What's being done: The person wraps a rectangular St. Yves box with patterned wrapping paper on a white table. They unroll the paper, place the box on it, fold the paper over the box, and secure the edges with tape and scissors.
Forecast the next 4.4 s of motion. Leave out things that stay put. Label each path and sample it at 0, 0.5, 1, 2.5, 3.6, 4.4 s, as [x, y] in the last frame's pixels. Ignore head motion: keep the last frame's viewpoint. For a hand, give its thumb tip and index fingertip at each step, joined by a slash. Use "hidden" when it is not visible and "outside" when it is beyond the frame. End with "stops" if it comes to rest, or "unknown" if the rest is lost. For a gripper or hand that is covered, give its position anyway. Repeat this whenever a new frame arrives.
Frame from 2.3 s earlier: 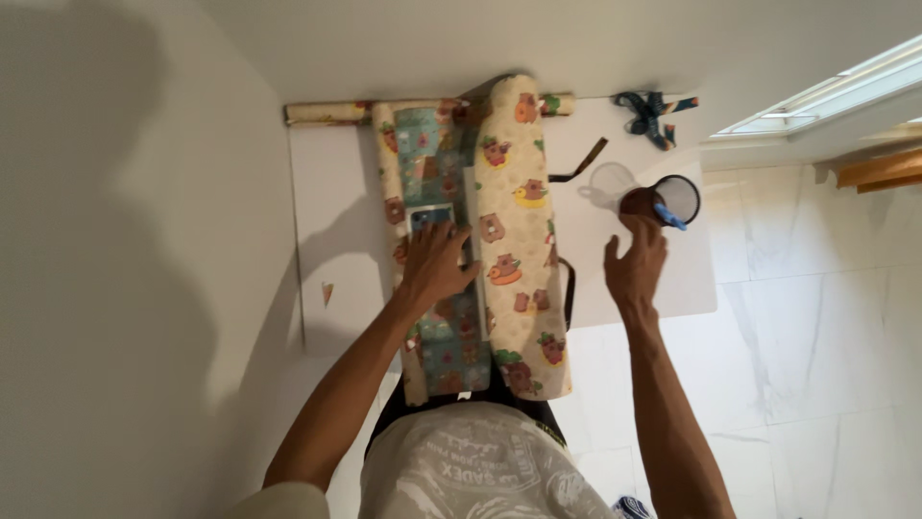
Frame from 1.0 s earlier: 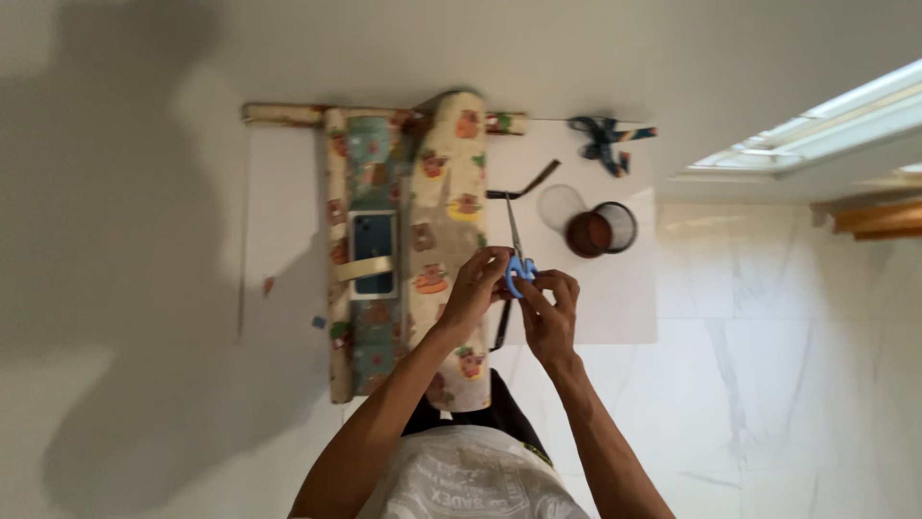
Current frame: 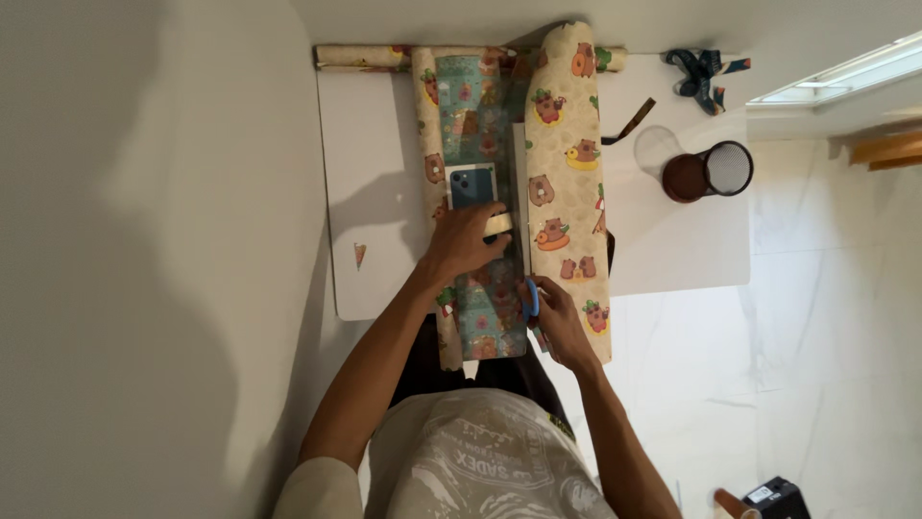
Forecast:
blue-handled scissors: [529, 284] [526, 270] [521, 269] [527, 211] [591, 216] [747, 199]
roll of clear tape: [494, 225] [495, 227] [494, 227] [452, 238] [492, 254] [671, 254]
left hand: [507, 241]/[502, 206] [502, 242]/[505, 214] [497, 243]/[502, 216] [458, 253]/[460, 215] [507, 266]/[504, 232] [692, 263]/[668, 224]
right hand: [523, 288]/[517, 289] [524, 275]/[517, 276] [519, 273]/[516, 267] [496, 228]/[514, 211] [551, 233]/[573, 218] [729, 210]/[738, 192]

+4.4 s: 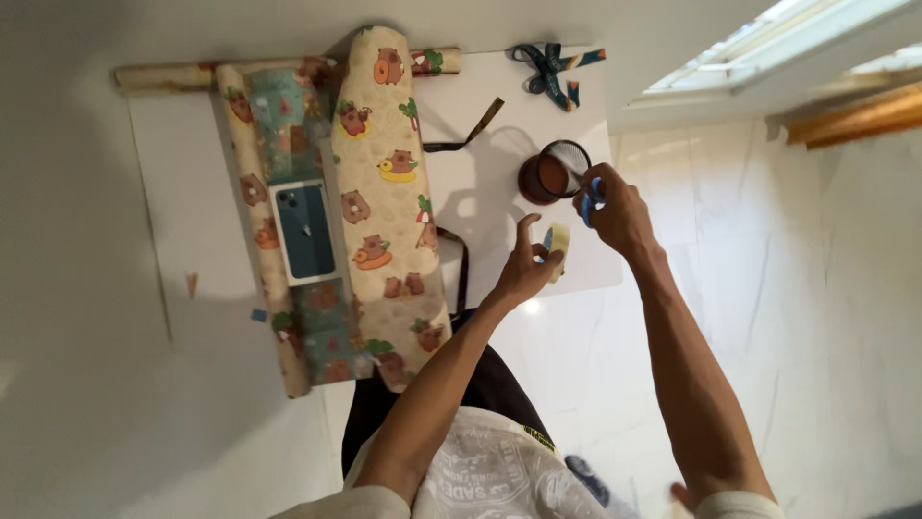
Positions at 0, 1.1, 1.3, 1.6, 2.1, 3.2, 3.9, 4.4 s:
blue-handled scissors: [586, 190] [628, 219] [576, 244] [504, 246] [425, 216] [405, 210] [420, 211] [409, 214]
roll of clear tape: [555, 252] [566, 239] [573, 219] stops
iPhone box: [304, 231] [304, 231] [304, 231] [304, 231] [319, 200] [248, 190] [240, 223] [241, 234]
capybara wrapping paper sheet with its roll: [350, 219] [350, 219] [350, 219] [392, 220] [383, 200] [414, 188] [409, 195] [406, 190]
left hand: [558, 259]/[536, 222] [567, 260]/[534, 231] [526, 260]/[500, 238] [412, 262]/[381, 245] [362, 240]/[337, 215] [321, 219]/[250, 183] [332, 238]/[296, 207] [359, 248]/[346, 199]
right hand: [579, 202]/[585, 184] [604, 236]/[611, 217] [556, 263]/[559, 244] [484, 263]/[499, 247] [410, 242]/[429, 197] [398, 226]/[402, 204] [405, 232]/[418, 207] [410, 238]/[410, 209]

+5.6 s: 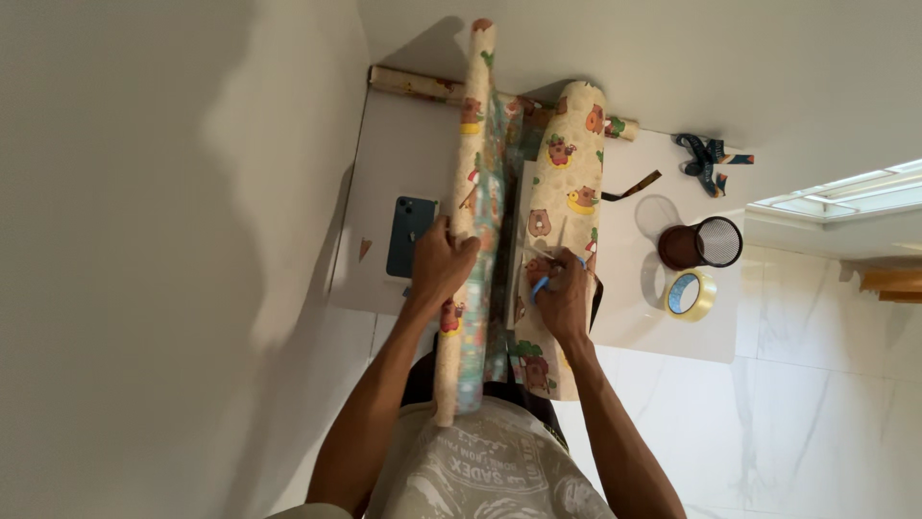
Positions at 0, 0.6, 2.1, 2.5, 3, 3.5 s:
blue-handled scissors: [556, 264] [595, 270] [656, 289] [648, 291] [621, 298] [605, 301]
capybara wrapping paper sheet with its roll: [511, 238] [540, 244] [547, 258] [542, 255] [527, 250] [507, 253]
left hand: [473, 240]/[459, 228] [550, 254]/[522, 225] [572, 312]/[574, 271] [570, 305]/[574, 267] [570, 301]/[572, 276] [548, 307]/[551, 282]
right hand: [536, 275]/[557, 249] [570, 274]/[577, 266] [624, 299]/[650, 290] [624, 299]/[647, 287] [602, 308]/[619, 291] [596, 320]/[620, 302]

